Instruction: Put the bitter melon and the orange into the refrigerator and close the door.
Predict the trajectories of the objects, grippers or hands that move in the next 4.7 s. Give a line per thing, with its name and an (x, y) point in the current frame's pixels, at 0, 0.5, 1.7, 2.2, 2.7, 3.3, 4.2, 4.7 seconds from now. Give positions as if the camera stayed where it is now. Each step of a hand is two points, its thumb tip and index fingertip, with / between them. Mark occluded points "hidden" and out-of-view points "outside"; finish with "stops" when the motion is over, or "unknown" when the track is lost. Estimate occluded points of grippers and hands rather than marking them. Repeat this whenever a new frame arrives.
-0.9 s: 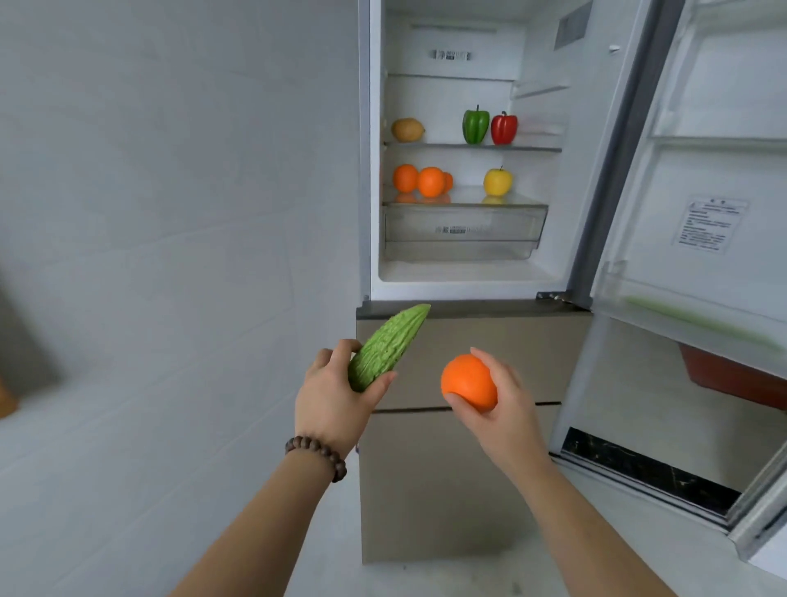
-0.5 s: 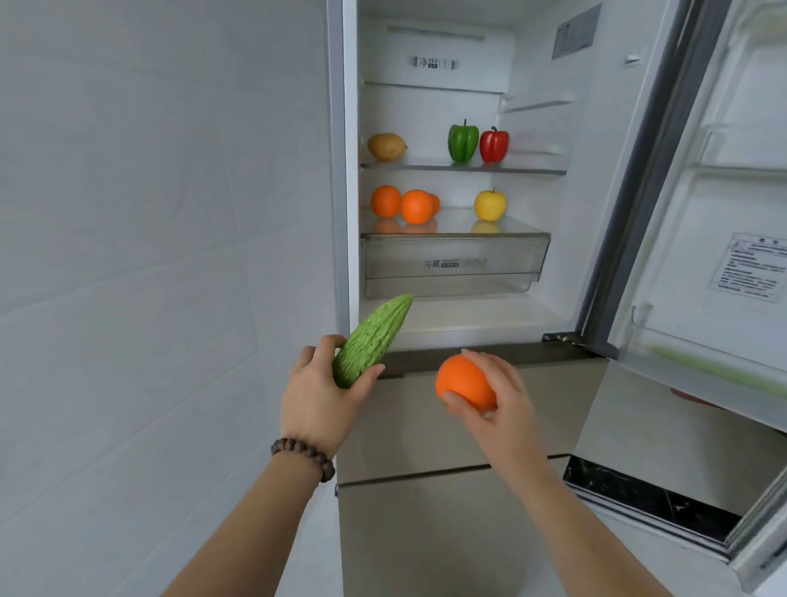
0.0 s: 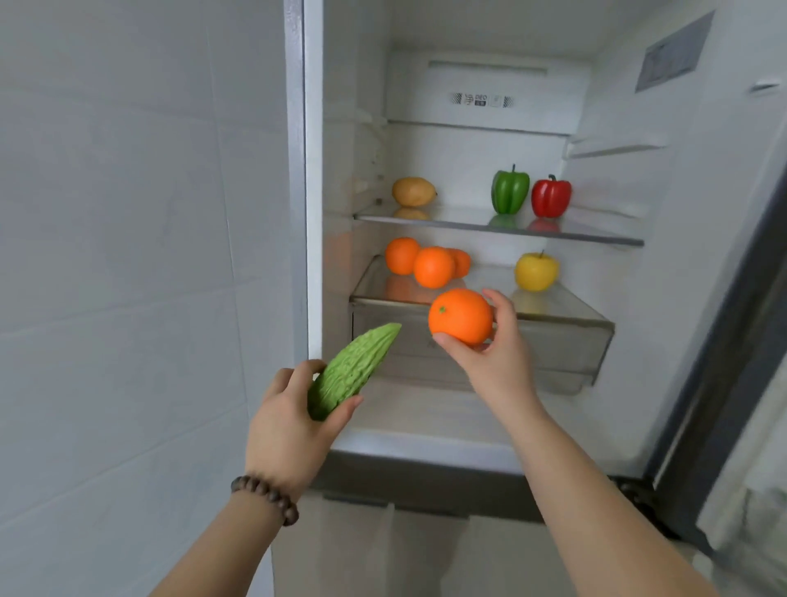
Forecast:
green bitter melon: (348, 372) (299, 366) (424, 374) (774, 436) outside outside outside outside
orange: (461, 318) (394, 271) (383, 266) stops
upper refrigerator door: (756, 455) (756, 455) (756, 455) (756, 455) (756, 455) (756, 455) outside hidden
left hand: (359, 397)/(330, 369) (325, 382)/(295, 356) (436, 399)/(408, 360) outside outside outside outside outside
right hand: (432, 335)/(477, 290) (386, 268)/(404, 252) (515, 348)/(541, 328) outside unknown

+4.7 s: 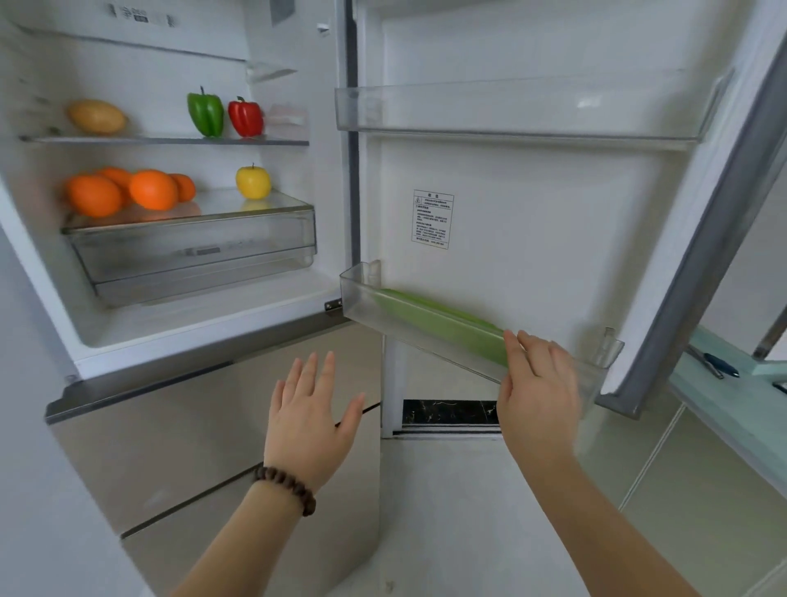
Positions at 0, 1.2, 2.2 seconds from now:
upper refrigerator door: (541, 197) (255, 218) (167, 176)
left hand: (359, 390)/(327, 347) outside outside
right hand: (524, 369)/(517, 333) (86, 521)/(58, 435) (39, 364)/(33, 352)

